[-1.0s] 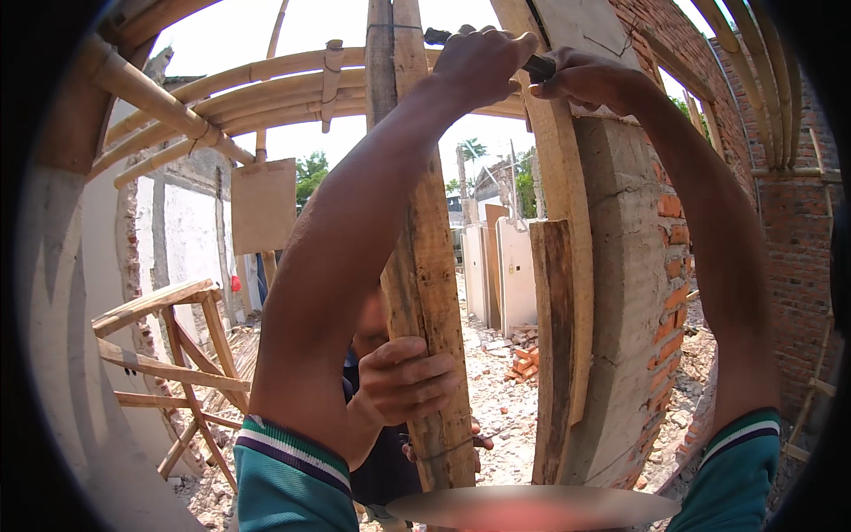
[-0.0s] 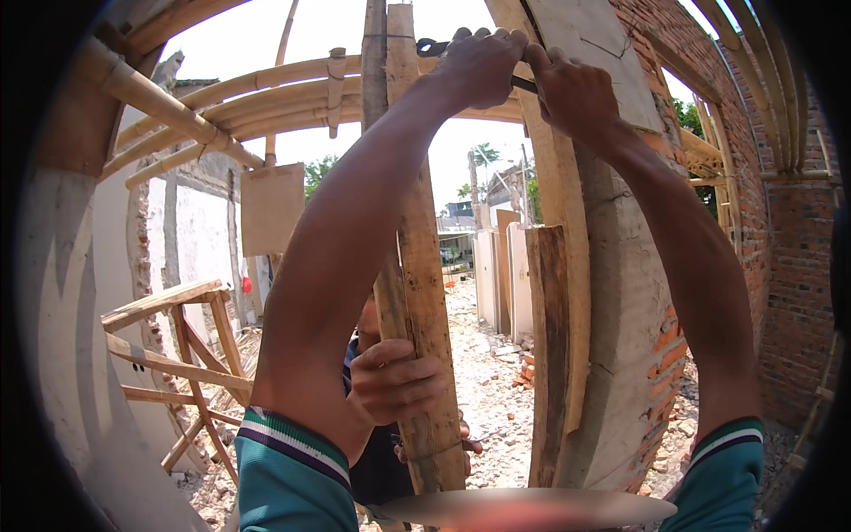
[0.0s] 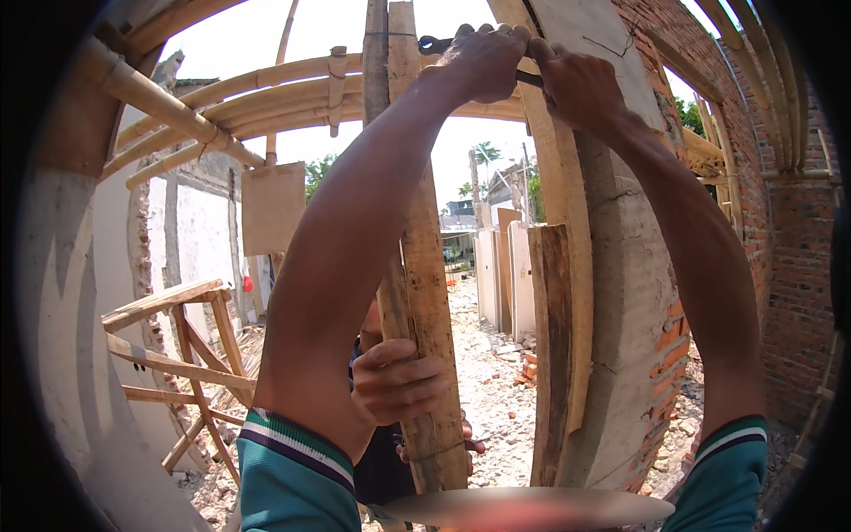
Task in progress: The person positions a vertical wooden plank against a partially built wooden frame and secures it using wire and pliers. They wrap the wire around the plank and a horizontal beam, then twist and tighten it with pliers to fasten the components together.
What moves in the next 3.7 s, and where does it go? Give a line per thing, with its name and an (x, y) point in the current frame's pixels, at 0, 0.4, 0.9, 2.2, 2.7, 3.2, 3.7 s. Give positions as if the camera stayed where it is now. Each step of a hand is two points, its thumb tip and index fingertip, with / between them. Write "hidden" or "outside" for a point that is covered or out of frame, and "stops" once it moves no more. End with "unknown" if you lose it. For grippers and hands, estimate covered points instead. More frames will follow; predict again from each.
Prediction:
black-handled pliers: (485, 57) (484, 73) (489, 46) (481, 31) (480, 37) (492, 47) (494, 48)
left hand: (502, 73)/(519, 50) (502, 99)/(517, 72) (421, 64)/(364, 21) (502, 27)/(499, 18) (505, 49)/(496, 29) (488, 48)/(489, 25) (494, 61)/(471, 17)
right hand: (551, 78)/(539, 51) (532, 114)/(526, 81) (537, 73)/(553, 67) (540, 46)/(522, 31) (528, 29)/(513, 5) (539, 81)/(535, 66) (513, 92)/(524, 94)

